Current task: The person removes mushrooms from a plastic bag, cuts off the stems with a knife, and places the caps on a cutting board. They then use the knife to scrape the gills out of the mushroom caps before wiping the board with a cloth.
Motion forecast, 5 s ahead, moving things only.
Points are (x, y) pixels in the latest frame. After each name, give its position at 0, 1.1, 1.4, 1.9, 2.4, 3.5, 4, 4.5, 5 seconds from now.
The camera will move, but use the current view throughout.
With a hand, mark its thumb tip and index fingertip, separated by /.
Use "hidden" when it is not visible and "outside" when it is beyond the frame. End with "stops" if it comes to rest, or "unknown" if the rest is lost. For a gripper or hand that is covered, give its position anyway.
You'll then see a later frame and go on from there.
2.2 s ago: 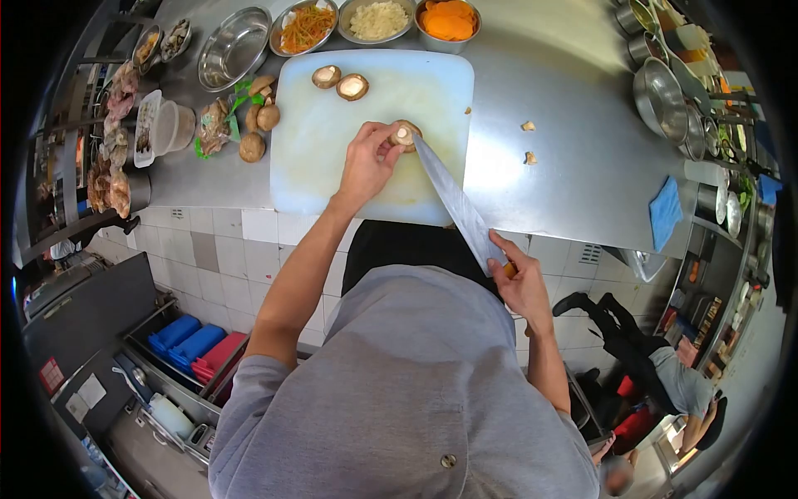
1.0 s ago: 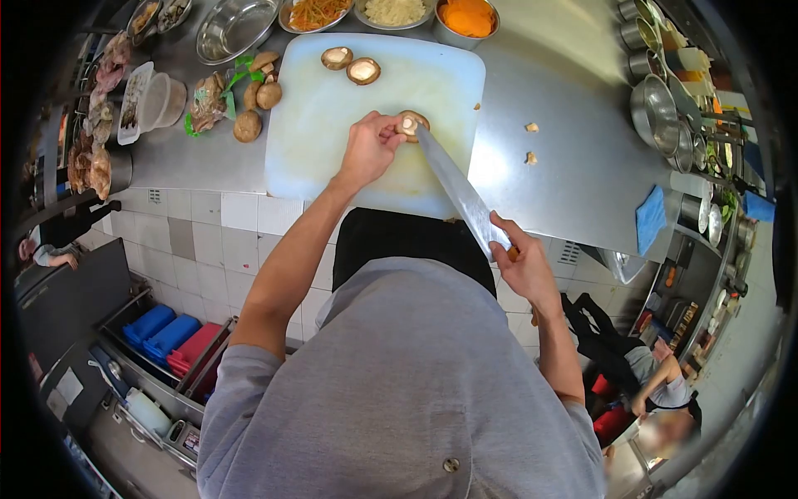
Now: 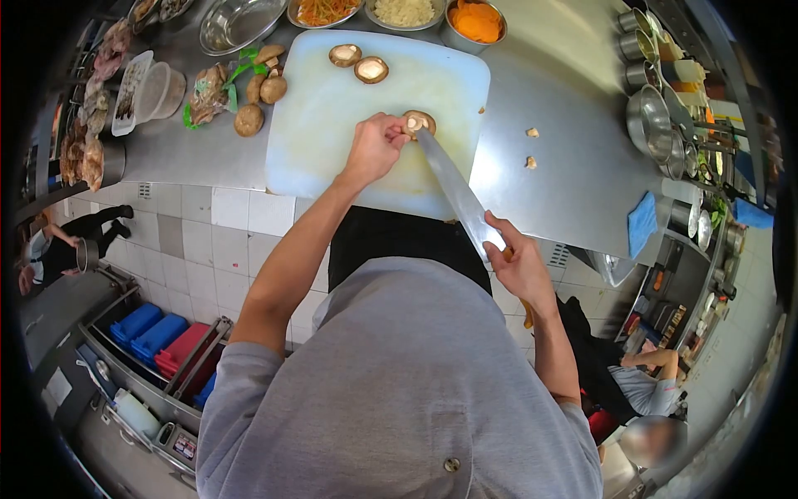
chef's knife with yellow handle: (464, 201) (470, 195) (473, 196) (489, 209) (550, 198) (496, 176) (485, 181) (473, 204) (459, 205)
brown shiitake mushroom: (419, 125) (423, 126) (424, 130) (326, 80) stops
brown shiitake mushroom: (249, 120) (249, 120) (249, 120) (249, 120) (249, 120) (245, 124) (397, 138) (409, 131) (399, 137)
short mushroom stem: hidden hidden hidden (415, 122) (490, 142) (521, 127) stops
left hand: (406, 137)/(406, 124) (414, 122)/(410, 114) (414, 119)/(410, 122) (422, 115)/(419, 124) (488, 148)/(492, 134) (256, 135)/(233, 115) (392, 152)/(397, 130) (407, 157)/(404, 138) (403, 144)/(393, 124)
right hand: (491, 246)/(489, 217) (499, 238)/(496, 208) (506, 244)/(506, 212) (514, 260)/(518, 229) (552, 247)/(563, 222) (513, 228)/(519, 202) (511, 233)/(514, 208) (503, 258)/(505, 232) (495, 261)/(495, 233)

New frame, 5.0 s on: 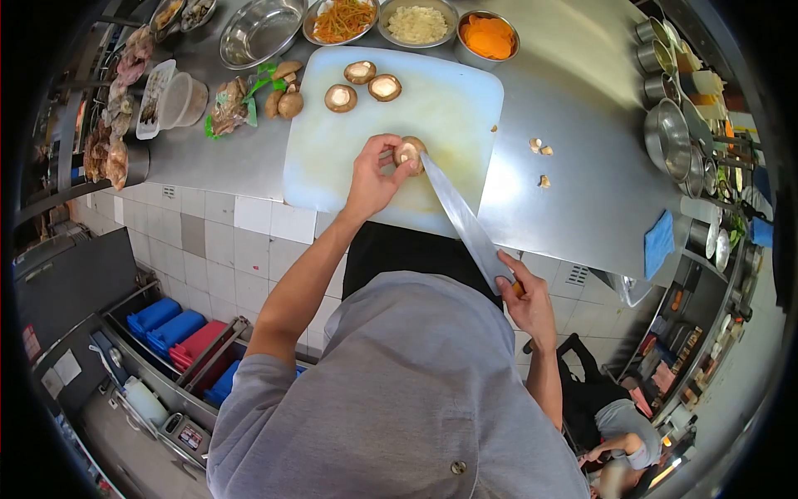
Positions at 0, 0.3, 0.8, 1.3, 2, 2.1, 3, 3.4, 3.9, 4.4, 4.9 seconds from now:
chef's knife with yellow handle: (468, 225) (467, 223) (467, 223) (463, 226) (471, 220) (469, 220) (478, 215) (477, 214) (476, 216) (484, 220) (501, 219)
left hand: (414, 163)/(405, 143) (407, 160)/(402, 141) (404, 159)/(402, 142) (416, 169)/(410, 150) (414, 172)/(420, 140) (412, 172)/(420, 139) (413, 177)/(423, 145) (412, 176)/(420, 142) (411, 178)/(415, 142) (413, 179)/(418, 141) (413, 168)/(411, 136)
right hand: (501, 281)/(502, 254) (501, 276)/(502, 250) (501, 276)/(502, 250) (498, 283)/(499, 254) (513, 275)/(510, 243) (513, 274)/(509, 243) (519, 262)/(514, 231) (517, 261)/(512, 228) (518, 260)/(509, 228) (526, 258)/(514, 227) (548, 275)/(545, 241)

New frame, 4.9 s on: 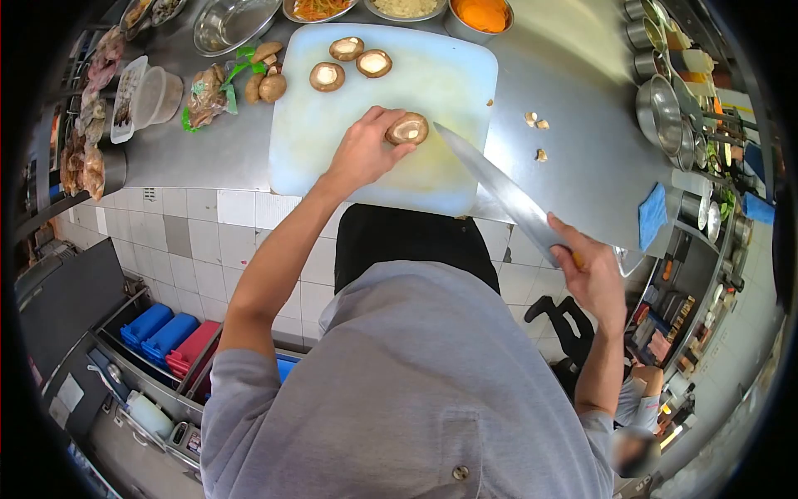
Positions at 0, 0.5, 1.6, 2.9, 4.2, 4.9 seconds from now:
chef's knife with yellow handle: (507, 195) (487, 209) (482, 202) (490, 222) (536, 186) (498, 185)
brown shiitake mushroom: (408, 130) (410, 138) (410, 142) (409, 138) (339, 76) (311, 37)
left hand: (409, 146)/(406, 112) (405, 161)/(416, 123) (403, 162)/(420, 126) (409, 149)/(400, 138) (343, 74)/(326, 64) (280, 93)/(274, 71)
right hand: (558, 251)/(554, 216) (526, 257)/(523, 223) (529, 242)/(519, 209) (521, 273)/(523, 244) (552, 235)/(556, 208) (516, 234)/(522, 215)

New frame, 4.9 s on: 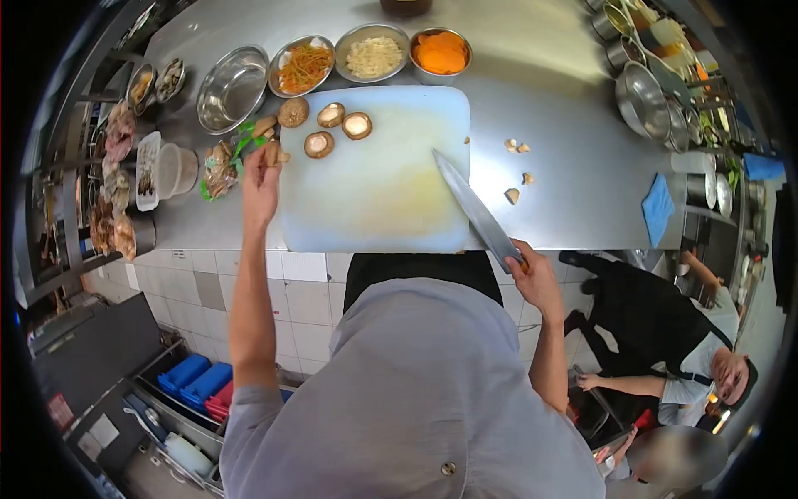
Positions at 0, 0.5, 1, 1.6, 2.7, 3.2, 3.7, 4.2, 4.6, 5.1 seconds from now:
chef's knife with yellow handle: (481, 218) (472, 207) (466, 199) (453, 206) (457, 213) (445, 159) (423, 137) stops
brown shiitake mushroom: (273, 153) (379, 164) (377, 167) (375, 174) (380, 170) (375, 196) (406, 212) (411, 211) (414, 207) (402, 200)
left hand: (280, 166)/(272, 146) (382, 173)/(374, 146) (383, 175)/(373, 159) (378, 177)/(368, 163) (381, 172)/(373, 159) (371, 194)/(369, 187) (398, 211)/(392, 212) (347, 220)/(309, 201) (133, 328)/(123, 352) (219, 261)/(209, 250)
right hand: (509, 260)/(512, 241) (502, 244)/(507, 232) (501, 234)/(503, 218) (500, 239)/(489, 214) (500, 245)/(492, 220) (465, 207)/(462, 175) (410, 235)/(395, 193) (410, 224)/(400, 194) (415, 221)/(405, 191) (404, 210)/(396, 181)

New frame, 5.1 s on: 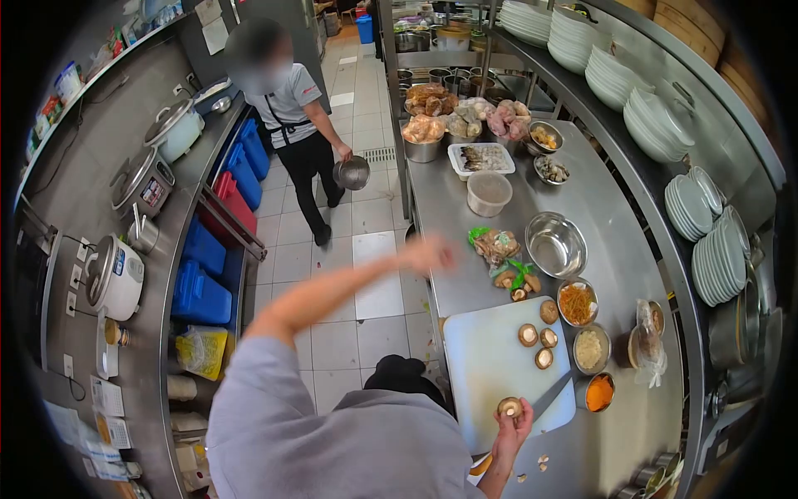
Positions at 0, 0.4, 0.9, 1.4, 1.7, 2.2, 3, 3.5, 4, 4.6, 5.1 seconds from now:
brown shiitake mushroom: (510, 408) (520, 396) (535, 416) (553, 430) (549, 432) (555, 437) (529, 423) (538, 353) (532, 360) stops
large brown shiitake mushroom: (531, 282) (531, 282) (531, 282) (531, 282) (531, 282) (531, 282) (531, 282) (531, 282) (531, 282) (549, 328) (544, 400)
pale mushroom stem: hidden hidden hidden hidden hidden (554, 406) (546, 449) stops
left hand: (451, 271)/(454, 257) (517, 405)/(521, 382) (530, 419)/(539, 407) (550, 429)/(555, 421) (549, 428)/(552, 423) (564, 409)/(562, 407) (532, 334)/(541, 328) (546, 312)/(552, 301) (536, 269)/(540, 264) (558, 319)/(558, 320) (545, 404)/(554, 385)
right hand: (504, 411)/(520, 400) (513, 400)/(531, 389) (530, 419)/(544, 412) (549, 437)/(564, 425) (548, 437)/(559, 426) (554, 441)/(564, 433) (533, 424)/(538, 423) (541, 357)/(551, 357) (527, 397)/(538, 395) (544, 391)/(556, 385) (547, 407)/(559, 397)

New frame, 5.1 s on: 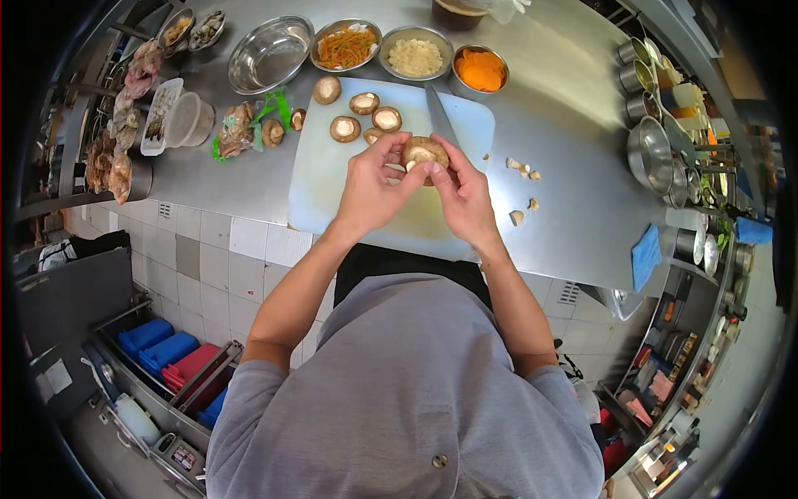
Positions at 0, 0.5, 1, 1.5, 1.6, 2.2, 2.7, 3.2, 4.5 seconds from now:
large brown shiitake mushroom: (425, 157) (450, 172) (448, 176) (452, 176) (453, 180) (458, 192) (464, 193) (465, 209) (452, 172)
left hand: (425, 165)/(410, 136) (442, 176)/(433, 148) (438, 179)/(432, 155) (445, 184)/(440, 151) (444, 186)/(440, 157) (452, 205)/(454, 164) (452, 204)/(450, 171) (448, 201)/(445, 188) (350, 175)/(345, 161)
right hand: (431, 165)/(431, 138) (460, 175)/(456, 152) (457, 176)/(450, 157) (452, 184)/(452, 156) (453, 189)/(453, 159) (459, 199)/(451, 172) (450, 212)/(457, 167) (457, 216)/(452, 181) (463, 172)/(471, 161)

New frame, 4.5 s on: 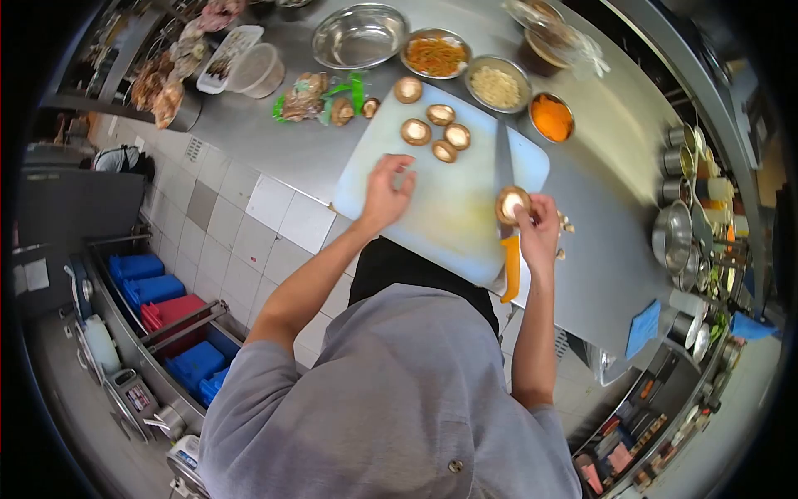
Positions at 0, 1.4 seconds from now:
large brown shiitake mushroom: (512, 205) (460, 127)
brown shiitake mushroom: (342, 111) (531, 228)
left hand: (412, 177)/(412, 162) (528, 247)/(534, 225)
right hand: (516, 207)/(525, 200) (534, 239)/(547, 217)

